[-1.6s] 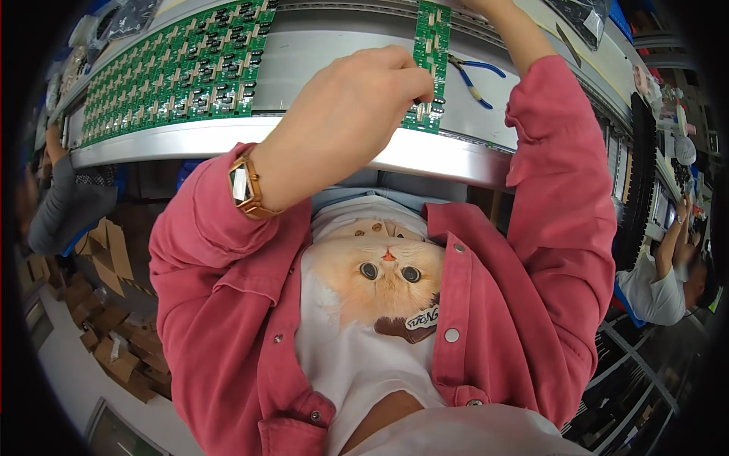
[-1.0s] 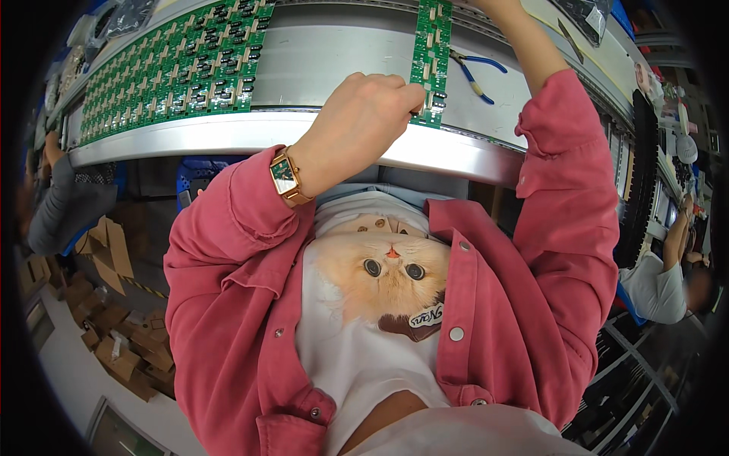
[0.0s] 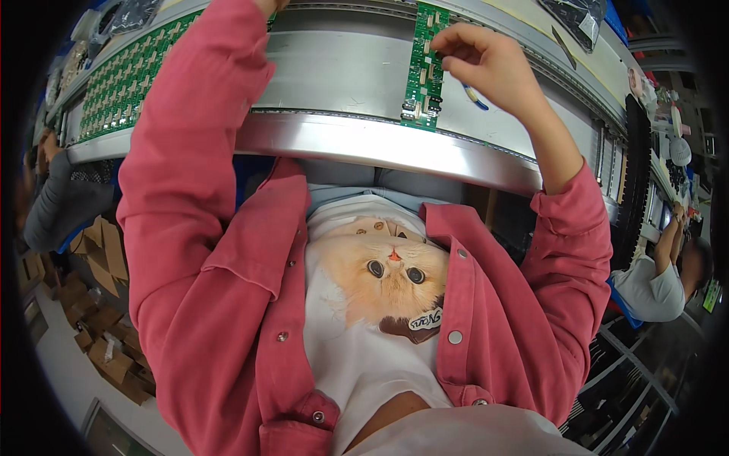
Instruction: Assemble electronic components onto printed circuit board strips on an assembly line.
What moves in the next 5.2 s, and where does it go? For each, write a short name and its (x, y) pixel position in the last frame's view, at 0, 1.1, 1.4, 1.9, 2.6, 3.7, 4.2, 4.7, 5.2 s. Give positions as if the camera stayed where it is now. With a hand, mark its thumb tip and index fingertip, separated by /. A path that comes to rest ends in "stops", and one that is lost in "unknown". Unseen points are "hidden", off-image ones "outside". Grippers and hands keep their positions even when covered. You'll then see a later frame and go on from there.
small black capacitor: (439, 55) (439, 72) (439, 74) (438, 97) stops
small black capacitor: hidden hidden hidden hidden hidden outside (473, 48) (446, 62) (441, 64)
left hand: outside outside outside outside (407, 67)/(412, 63) (422, 26)/(415, 25) outside outside outside
right hand: (448, 65)/(437, 52) (453, 75)/(442, 67) (453, 78)/(442, 72) outside outside outside (473, 55)/(469, 47) (451, 68)/(445, 60) (450, 69)/(443, 63)

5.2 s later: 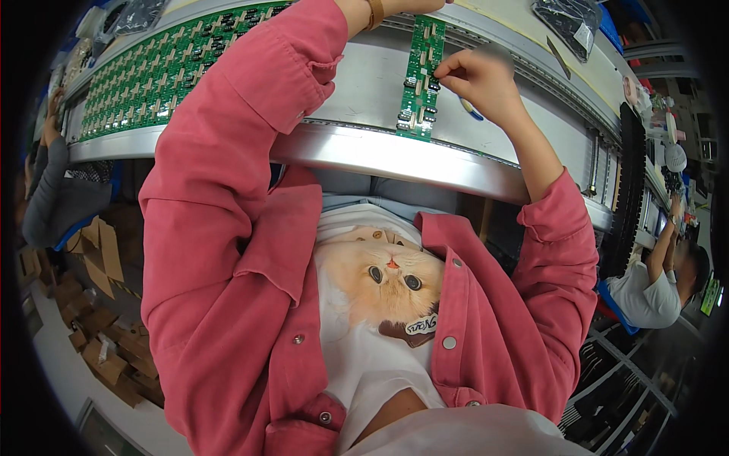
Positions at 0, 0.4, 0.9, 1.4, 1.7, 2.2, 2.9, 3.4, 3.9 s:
small black capacitor: hidden hidden (432, 42) (411, 88) (414, 92) (407, 91) (413, 92) (409, 82) (409, 82)
small black capacitor: hidden hidden hidden hidden hidden hidden (457, 23) (441, 41) (437, 61)
left hand: outside/(439, 1) outside (422, 51)/(426, 50) (398, 88)/(399, 84) (408, 91)/(407, 88) (401, 90)/(403, 87) (404, 90)/(406, 88) outside outside
right hand: (444, 81)/(437, 75) (445, 82)/(437, 77) (471, 18)/(464, 11) (465, 13)/(465, 14) (474, 15)/(473, 17) outside (462, 32)/(455, 26) (451, 50)/(440, 40) (447, 67)/(435, 55)

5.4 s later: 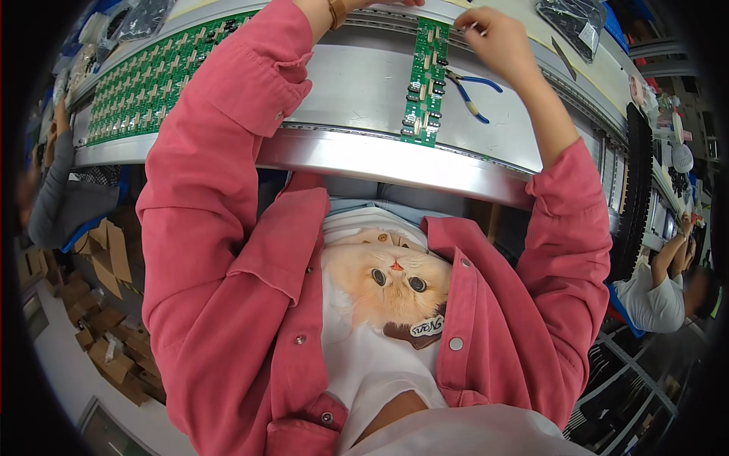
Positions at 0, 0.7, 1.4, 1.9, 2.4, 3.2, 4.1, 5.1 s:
small black capacitor: hidden (434, 24) (426, 54) (425, 58) stops
small black capacitor: hidden (471, 3) (456, 35) (456, 37) (448, 44) (446, 52) stops
left hand: outside (429, 33)/(429, 33) (415, 54)/(417, 51) (413, 56)/(414, 53) outside outside outside (427, 38)/(432, 40)
right hand: (470, 33)/(460, 28) (475, 16)/(471, 14) (460, 38)/(452, 28) (462, 41)/(454, 31) (458, 50)/(447, 40) (459, 52)/(450, 49) outside (463, 121)/(462, 108)

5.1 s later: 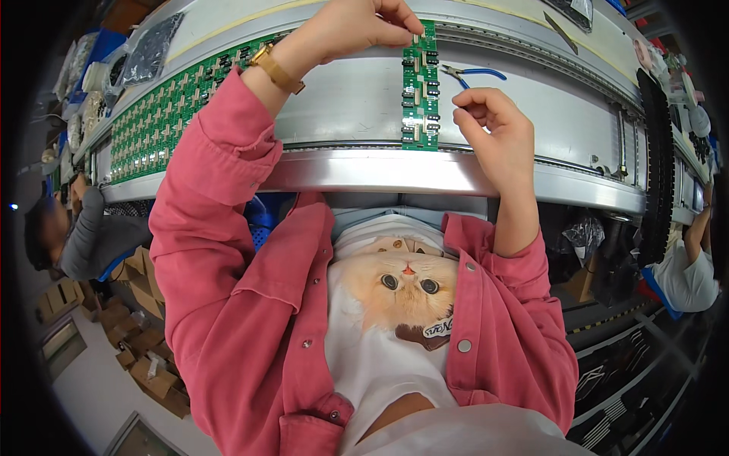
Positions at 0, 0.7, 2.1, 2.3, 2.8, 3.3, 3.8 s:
small black capacitor: (416, 38) (407, 69) (409, 61) stops
small black capacitor: hidden hidden (441, 43) (441, 42) (438, 34) (436, 36) (429, 31)
left hand: (406, 40)/(413, 41) (403, 70)/(411, 65) outside outside outside (365, 3)/(374, 3) outside
right hand: (459, 119)/(455, 105) (457, 122)/(452, 108) (451, 48)/(440, 41) (450, 47)/(441, 43) (445, 34)/(436, 31) (441, 33)/(432, 32) outside

